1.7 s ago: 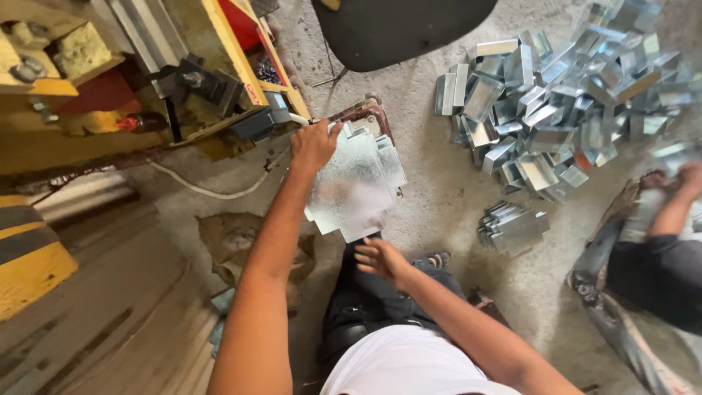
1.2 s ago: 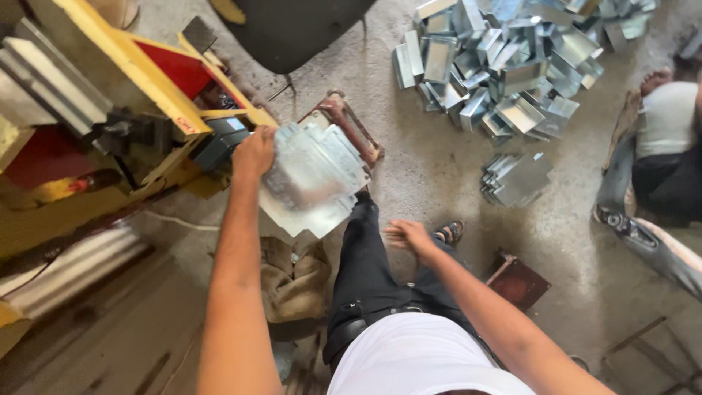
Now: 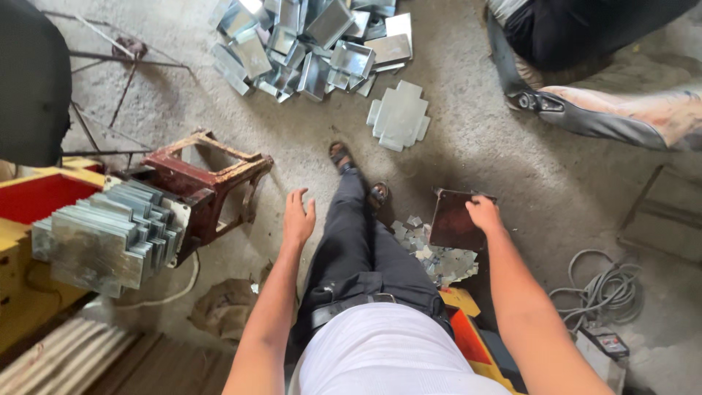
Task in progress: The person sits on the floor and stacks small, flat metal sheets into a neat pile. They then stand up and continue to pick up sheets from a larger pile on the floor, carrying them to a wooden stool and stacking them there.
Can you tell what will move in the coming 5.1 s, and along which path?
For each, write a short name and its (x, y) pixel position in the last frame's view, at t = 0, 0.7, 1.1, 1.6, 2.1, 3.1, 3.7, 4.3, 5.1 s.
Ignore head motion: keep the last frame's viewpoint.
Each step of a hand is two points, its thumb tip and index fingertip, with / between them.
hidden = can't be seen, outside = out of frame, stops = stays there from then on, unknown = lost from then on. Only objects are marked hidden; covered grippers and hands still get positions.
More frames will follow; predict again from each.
bunch of notched metal sheets: (399, 115) (399, 115) (399, 115) (369, 102) (372, 102) (382, 117) (272, 194) (99, 186) (87, 186)
left hand: (311, 200)/(305, 189) (345, 136)/(335, 135) (344, 122)/(341, 131) (349, 122)/(352, 129) (354, 121)/(357, 129) (337, 143)/(340, 153) (212, 246)/(228, 248) (49, 243)/(73, 245) (43, 233)/(68, 236)
right hand: (463, 198)/(470, 191) (396, 121)/(395, 111) (381, 59)/(385, 45) (365, 63)/(370, 63) (362, 68)/(370, 66) (370, 69)/(380, 77) (235, 139)/(252, 143) (55, 133)/(77, 132) (52, 126)/(78, 123)

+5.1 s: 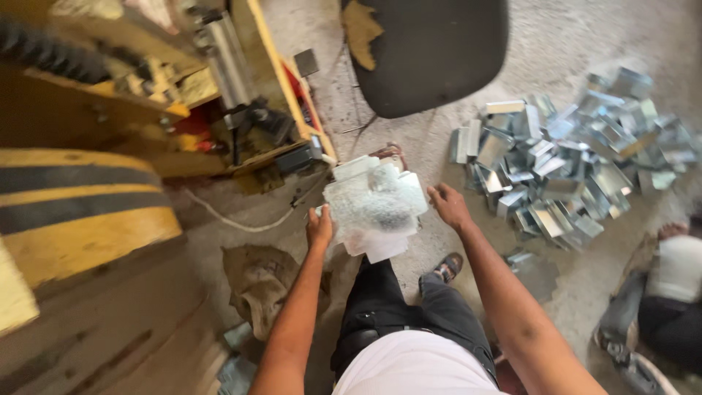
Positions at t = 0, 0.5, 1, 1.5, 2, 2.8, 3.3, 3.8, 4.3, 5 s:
bunch of notched metal sheets: (534, 276) (534, 276) (534, 276) (534, 276) (534, 276) (534, 276) (534, 276) (535, 285) (537, 292) (535, 300)
left hand: (326, 204)/(322, 211) (324, 205)/(303, 202) (448, 356)/(456, 344) (399, 339)/(392, 327) (531, 329)/(526, 320) (531, 285)/(527, 277) (545, 279)/(544, 269) (542, 278)/(540, 258) (547, 276)/(541, 267) (537, 280)/(525, 274)
right hand: (431, 190)/(433, 195) (503, 380)/(500, 382) outside outside outside (558, 322)/(557, 323) (553, 319)/(552, 319) (544, 303)/(543, 306) (537, 305)/(539, 309) (537, 318)/(537, 320)

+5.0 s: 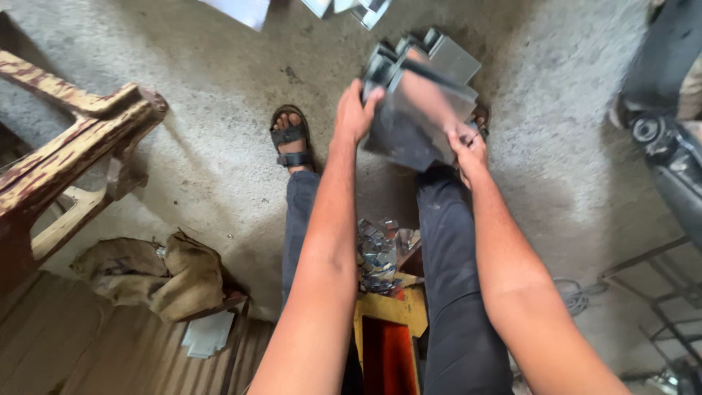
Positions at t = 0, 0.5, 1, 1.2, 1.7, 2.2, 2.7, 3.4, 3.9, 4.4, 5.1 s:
bunch of notched metal sheets: (417, 117) (383, 261) outside outside outside outside outside outside outside outside outside
left hand: (379, 92)/(362, 91) (303, 276)/(300, 273) outside outside outside outside outside outside outside outside outside
right hand: (449, 134)/(458, 130) (400, 260)/(410, 244) (248, 374)/(261, 336) outside outside outside outside outside outside outside outside

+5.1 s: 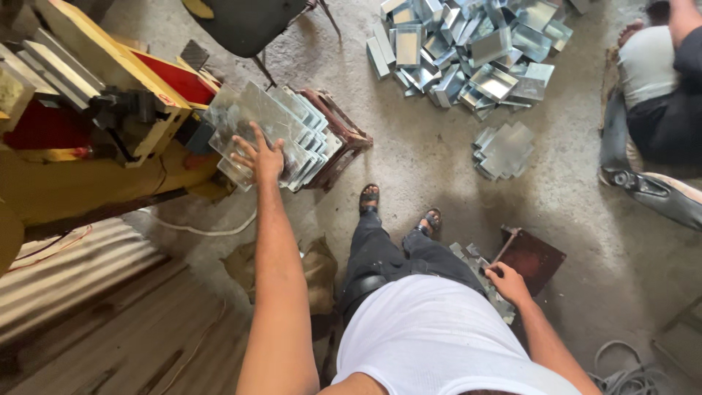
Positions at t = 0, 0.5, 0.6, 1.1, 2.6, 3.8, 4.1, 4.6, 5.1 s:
bunch of notched metal sheets: (250, 132) (253, 115) (260, 107) (266, 124) (298, 105) hidden hidden hidden hidden
bunch of notched metal sheets: (506, 150) (506, 150) (506, 150) (506, 150) (506, 150) (506, 150) (506, 150) (521, 128) (511, 139)
left hand: (282, 138)/(251, 121) (282, 129)/(252, 108) (284, 125)/(254, 104) (292, 141)/(269, 126) (486, 111)/(479, 105) (552, 146)/(539, 129) (504, 134)/(491, 144) (498, 138)/(491, 149) (479, 146)/(482, 154)
right hand: (482, 268)/(483, 267) (477, 275)/(479, 275) (475, 285)/(475, 286) (491, 304)/(490, 305) (630, 207)/(627, 210) (586, 88)/(585, 83) (560, 92)/(557, 81) (545, 91)/(544, 96) (529, 107)/(530, 115)

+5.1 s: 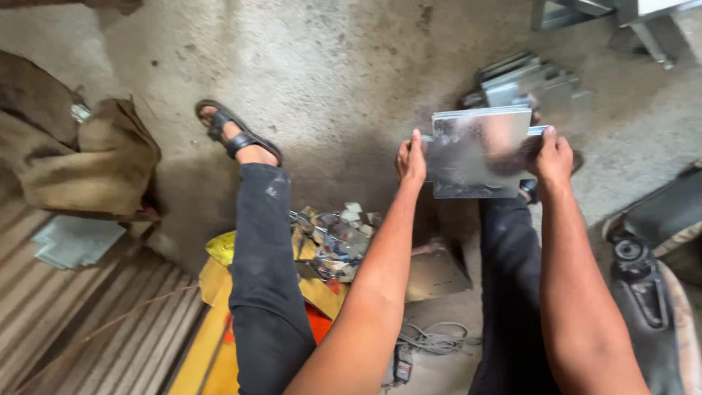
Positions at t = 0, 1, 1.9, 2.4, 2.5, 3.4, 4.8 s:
bunch of notched metal sheets: (480, 154) (270, 35) outside outside outside hidden hidden
bunch of notched metal sheets: (543, 93) (543, 93) (555, 129) (544, 134) (525, 123) (242, 26) outside
bunch of notched metal sheets: hidden hidden hidden hidden hidden (445, 98) (594, 139)
left hand: (415, 132)/(417, 147) (198, 21)/(175, 23) (548, 97)/(544, 61) (569, 78)/(548, 68) (540, 77)/(527, 60) outside (510, 131)/(496, 135)
right hand: (552, 127)/(542, 139) (340, 19)/(355, 11) (551, 183)/(550, 185) (533, 172)/(531, 178) (528, 176)/(525, 183) (280, 73)/(291, 78) unknown

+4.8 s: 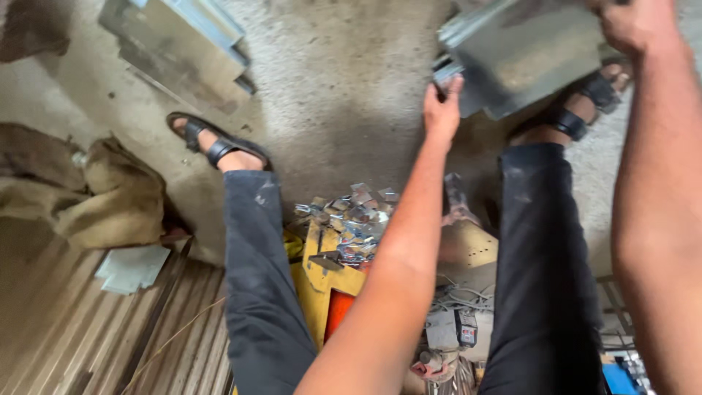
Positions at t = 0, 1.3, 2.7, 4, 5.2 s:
bunch of notched metal sheets: (529, 55) (152, 120) (185, 89) hidden hidden
bunch of notched metal sheets: hidden (413, 48) (506, 84) hidden (192, 78)
bunch of notched metal sheets: hidden hidden hidden (465, 80) (546, 55)
left hand: (457, 74)/(449, 82) (174, 146)/(155, 149) (471, 18)/(467, 18) unknown

